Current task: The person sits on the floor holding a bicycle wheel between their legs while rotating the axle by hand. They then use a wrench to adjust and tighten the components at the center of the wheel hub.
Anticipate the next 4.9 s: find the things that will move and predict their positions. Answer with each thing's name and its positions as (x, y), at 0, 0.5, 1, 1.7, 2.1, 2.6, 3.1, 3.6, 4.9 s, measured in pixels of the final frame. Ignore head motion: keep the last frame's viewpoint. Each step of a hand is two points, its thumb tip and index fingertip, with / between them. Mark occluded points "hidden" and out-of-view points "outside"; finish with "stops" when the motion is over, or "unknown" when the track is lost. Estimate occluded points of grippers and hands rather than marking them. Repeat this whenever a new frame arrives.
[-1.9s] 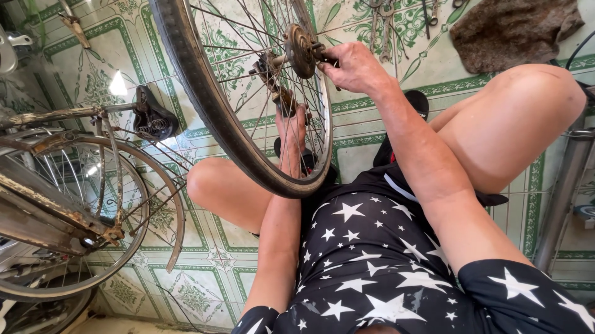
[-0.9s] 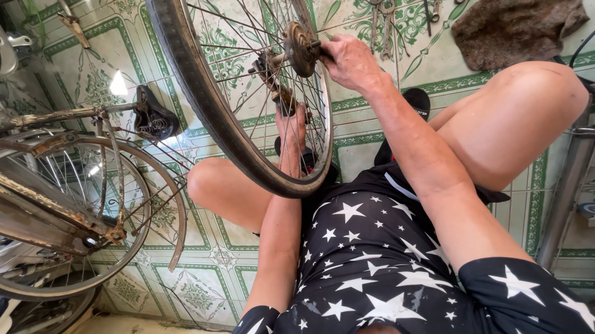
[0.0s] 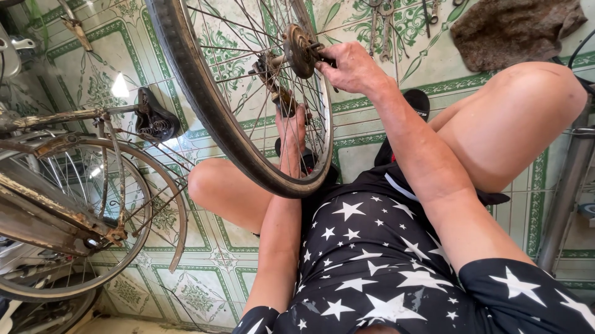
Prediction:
dark metal wrench: (327, 63) (326, 64) (326, 63) (321, 53) (329, 61) (325, 67) (324, 66) (322, 53) (321, 70)
left hand: (301, 106)/(291, 91) (301, 106)/(291, 91) (302, 106)/(291, 91) (300, 106)/(290, 92) (300, 106)/(290, 93) (300, 106)/(290, 92) (301, 108)/(290, 93) (301, 106)/(291, 93) (296, 106)/(298, 103)

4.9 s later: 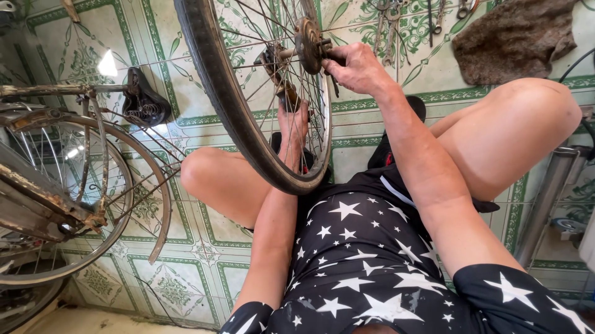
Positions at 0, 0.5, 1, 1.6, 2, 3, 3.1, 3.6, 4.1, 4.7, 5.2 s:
dark metal wrench: (331, 65) (333, 51) (341, 65) (338, 72) (337, 73) (336, 58) (334, 57) (340, 70) (338, 70) (335, 59) (338, 61)
left hand: (298, 100)/(300, 98) (306, 104)/(298, 96) (294, 101)/(296, 100) (301, 106)/(301, 101) (288, 104)/(299, 104) (301, 104)/(298, 98) (305, 106)/(297, 96) stops
right hand: (328, 64)/(324, 59) (329, 52)/(327, 45) (337, 70)/(334, 59) (331, 72)/(330, 64) (330, 70)/(327, 63) (331, 60)/(330, 53) (330, 59)/(329, 52) (335, 72)/(333, 65) (331, 70)/(328, 63) (333, 62)/(331, 58) (335, 65)/(334, 57)

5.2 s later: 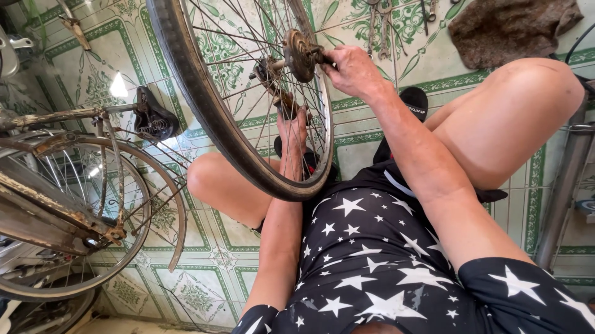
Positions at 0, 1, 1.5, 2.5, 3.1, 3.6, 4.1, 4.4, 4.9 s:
left hand: (303, 108)/(292, 95) (305, 108)/(291, 93) (294, 108)/(292, 97) (303, 109)/(292, 97) (302, 109)/(291, 94) (301, 108)/(292, 95) (300, 108)/(290, 96) (285, 107)/(289, 95) (285, 108)/(290, 97)
right hand: (324, 65)/(322, 57) (321, 70)/(316, 63) (321, 63)/(320, 60) (319, 70)/(316, 63) (318, 71)/(316, 61) (321, 65)/(319, 58) (318, 58)/(315, 46) (325, 67)/(323, 60) (319, 72)/(317, 63)

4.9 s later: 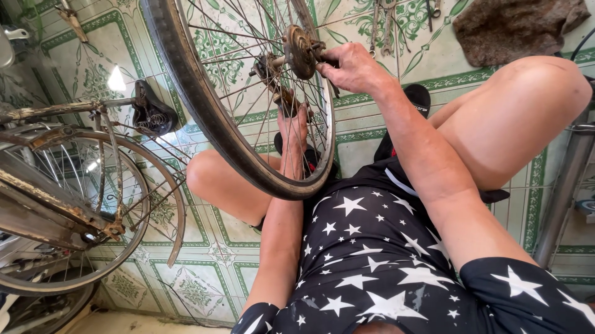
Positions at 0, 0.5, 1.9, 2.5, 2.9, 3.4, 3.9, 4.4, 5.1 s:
dark metal wrench: (328, 67) (328, 66) (329, 64) (325, 57) (322, 51) (333, 63) (329, 67) (326, 59) (329, 59)
left hand: (286, 103)/(291, 93) (305, 105)/(293, 91) (304, 107)/(293, 93) (304, 105)/(293, 90) (302, 104)/(292, 90) (289, 104)/(291, 91) (306, 106)/(294, 91) stops
right hand: (321, 67)/(319, 59) (320, 66)/(317, 57) (321, 65)/(321, 59) (322, 61)/(320, 56) (317, 54)/(315, 43) (327, 65)/(325, 57) (321, 66)/(319, 59) (321, 63)/(317, 54) (324, 62)/(323, 54)

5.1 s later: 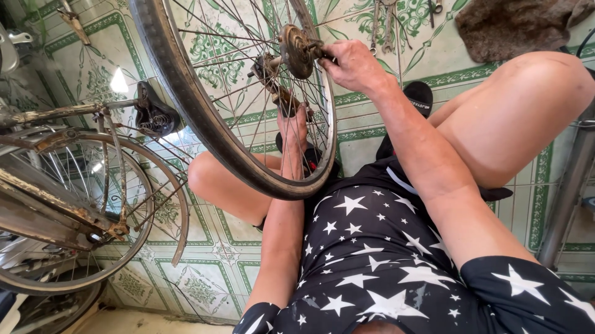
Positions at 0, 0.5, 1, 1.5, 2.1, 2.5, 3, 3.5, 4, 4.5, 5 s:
right hand: (322, 60)/(321, 52) (316, 62)/(317, 64) (314, 62)/(316, 68) (314, 62)/(314, 68) (319, 61)/(316, 56) (317, 53)/(312, 40) (319, 66)/(318, 58) (318, 65)/(313, 54) (318, 58)/(316, 50) (322, 60)/(319, 49) (327, 65)/(324, 60)

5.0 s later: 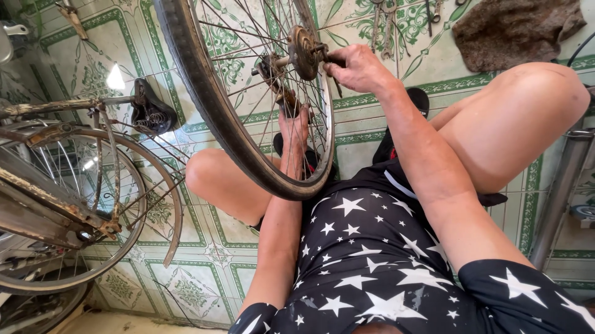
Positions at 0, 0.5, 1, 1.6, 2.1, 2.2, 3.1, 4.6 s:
dark metal wrench: (332, 67) (328, 70) (327, 69) (325, 52) (331, 69) (331, 69) (330, 62) (330, 65)
right hand: (329, 67)/(326, 62) (320, 67)/(319, 61) (320, 68)/(319, 69) (323, 54)/(320, 42) (328, 70)/(326, 59) (326, 68)/(324, 60) (324, 65)/(321, 57) (324, 65)/(321, 57)

